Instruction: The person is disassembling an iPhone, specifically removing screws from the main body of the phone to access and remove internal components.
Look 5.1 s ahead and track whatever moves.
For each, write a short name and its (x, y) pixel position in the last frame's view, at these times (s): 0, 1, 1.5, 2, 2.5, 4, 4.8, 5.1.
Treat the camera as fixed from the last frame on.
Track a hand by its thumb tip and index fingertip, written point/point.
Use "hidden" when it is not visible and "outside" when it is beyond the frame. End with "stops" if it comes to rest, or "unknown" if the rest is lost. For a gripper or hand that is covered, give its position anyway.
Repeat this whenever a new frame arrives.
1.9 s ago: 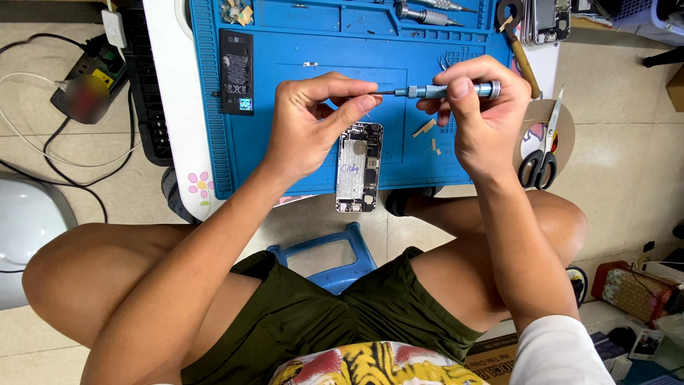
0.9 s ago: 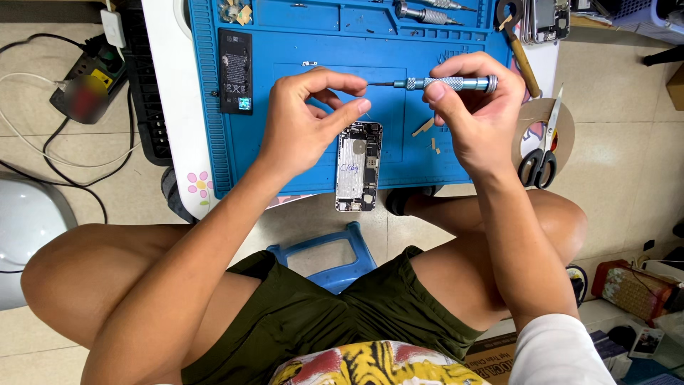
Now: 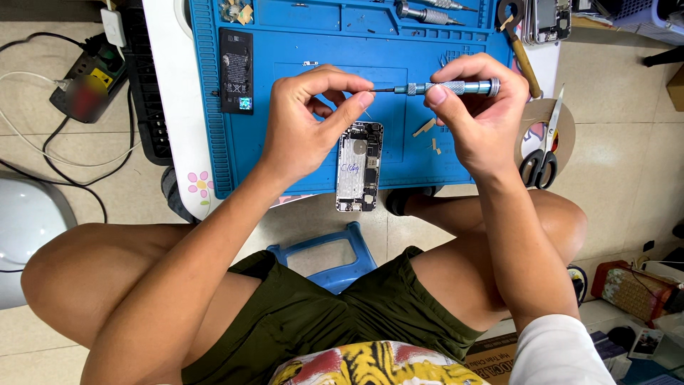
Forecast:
light blue metal precision screwdriver: (436, 89) (440, 92) (440, 93) (441, 92) (440, 91) (441, 92) (391, 118) (386, 119)
left hand: (369, 94)/(374, 92) (374, 100)/(372, 99) (374, 103)/(372, 102) (376, 102)/(373, 100) (376, 102)/(373, 98) (378, 109)/(373, 95) (335, 146)/(338, 119) (335, 144)/(338, 119)
right hand: (430, 86)/(436, 82) (432, 88)/(438, 85) (434, 89)/(439, 87) (438, 86)/(442, 86) (439, 84)/(441, 86) (443, 81)/(444, 87) (370, 117)/(379, 116) (366, 117)/(373, 116)

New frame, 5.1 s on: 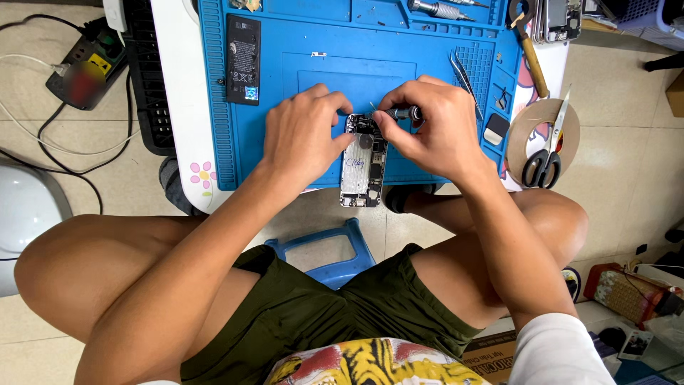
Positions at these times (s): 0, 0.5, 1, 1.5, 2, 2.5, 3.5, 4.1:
light blue metal precision screwdriver: (398, 113) (394, 112) (389, 109) (381, 109) (382, 109) (375, 110) (381, 101) (386, 101)
left hand: (342, 138)/(346, 112) (342, 138)/(347, 112) (355, 136)/(349, 110) (355, 135)/(348, 111) (355, 136)/(344, 113) (355, 135)/(347, 110) (376, 101)/(358, 112) (380, 105)/(366, 107)
right hand: (377, 111)/(384, 110) (375, 110)/(381, 109) (369, 105)/(396, 104) (361, 107)/(395, 103) (355, 104)/(404, 106) (360, 113)/(375, 104) (368, 93)/(396, 98) (366, 102)/(385, 98)

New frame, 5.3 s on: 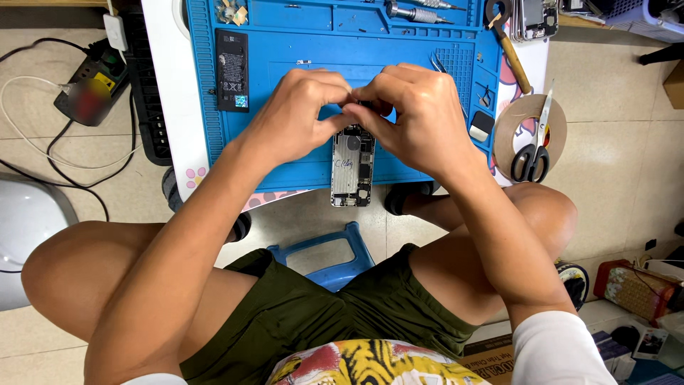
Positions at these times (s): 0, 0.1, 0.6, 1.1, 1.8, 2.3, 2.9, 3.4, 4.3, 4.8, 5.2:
light blue metal precision screwdriver: (366, 105) (365, 106) (364, 107) (363, 105) (367, 107) (373, 105) (343, 63) (353, 57) (435, 97) (424, 100) (422, 98)
left hand: (368, 116)/(355, 112) (359, 124)/(356, 119) (354, 121)/(347, 108) (354, 116)/(342, 109) (351, 120)/(363, 108) (276, 71)/(272, 39) (286, 91)/(277, 61) (301, 66)/(295, 45) (368, 113)/(358, 105) (369, 107)/(357, 99) (367, 103)/(362, 91)
right hand: (347, 105)/(357, 99) (344, 109)/(362, 107) (341, 111)/(358, 105) (345, 106)/(360, 102) (346, 108)/(364, 107) (361, 108)/(368, 98) (345, 68)/(343, 54) (362, 58)/(359, 51) (442, 93)/(439, 89) (428, 96)/(426, 92) (427, 95)/(425, 91)

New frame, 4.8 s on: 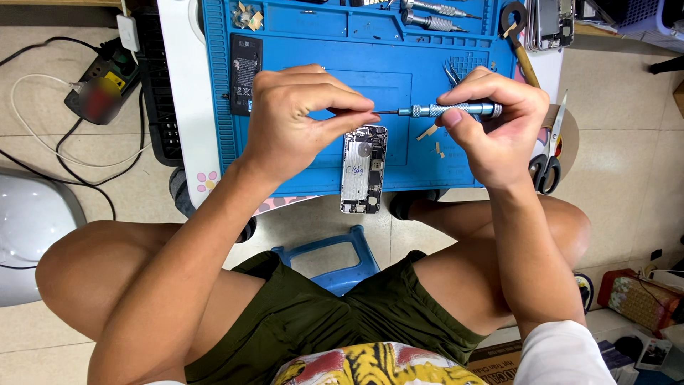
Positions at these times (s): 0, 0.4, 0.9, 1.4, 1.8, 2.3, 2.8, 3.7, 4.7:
light blue metal precision screwdriver: (438, 110) (436, 108) (434, 109) (433, 111) (432, 108) (439, 103) (404, 119) (386, 123) (385, 121)
left hand: (384, 117)/(372, 108) (381, 113)/(377, 101) (385, 114)/(379, 105) (384, 117)/(377, 107) (381, 113)/(374, 102) (379, 108)/(371, 86) (335, 154)/(338, 117) (341, 158)/(345, 122) (342, 158)/(345, 121)
right hand: (443, 107)/(441, 101) (442, 105)/(439, 101) (438, 107)/(435, 101) (443, 96)/(436, 108) (426, 114)/(434, 100) (437, 105)/(443, 95) (385, 116)/(388, 113) (372, 122)/(376, 120) (371, 121)/(377, 119)

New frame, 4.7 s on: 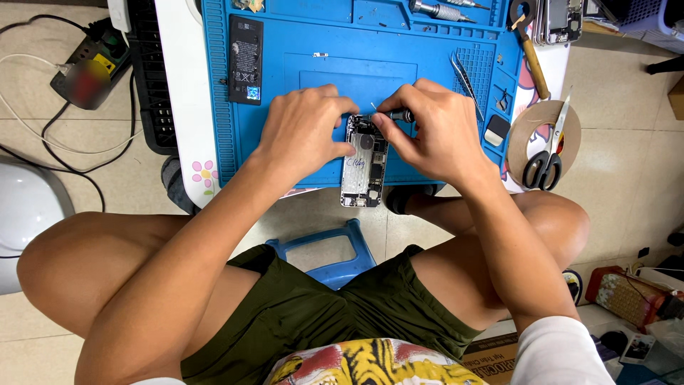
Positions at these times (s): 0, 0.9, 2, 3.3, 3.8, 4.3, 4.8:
light blue metal precision screwdriver: (394, 114) (393, 116) (385, 113) hidden (383, 108) (372, 115) (378, 109)
right hand: (380, 113)/(385, 112) (376, 114)/(382, 112) (372, 112)/(378, 109) (356, 96)/(398, 107) (363, 106)/(380, 87) (370, 119)/(375, 108) (352, 106)/(402, 111)

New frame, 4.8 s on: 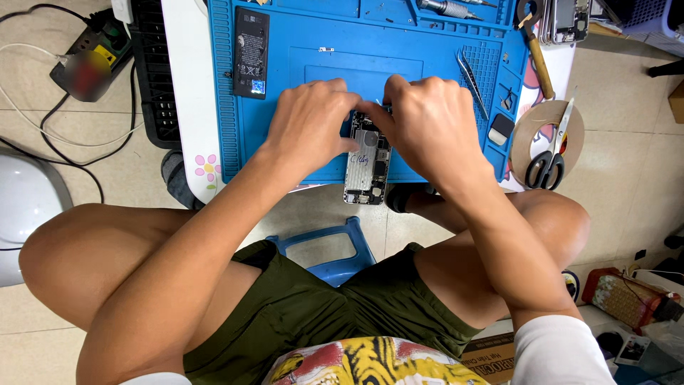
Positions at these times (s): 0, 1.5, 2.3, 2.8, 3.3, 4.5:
right hand: (359, 104)/(409, 109) (360, 103)/(383, 86) (363, 95)/(406, 116) (360, 97)/(406, 115) (359, 110)/(396, 104) (369, 107)/(403, 115)

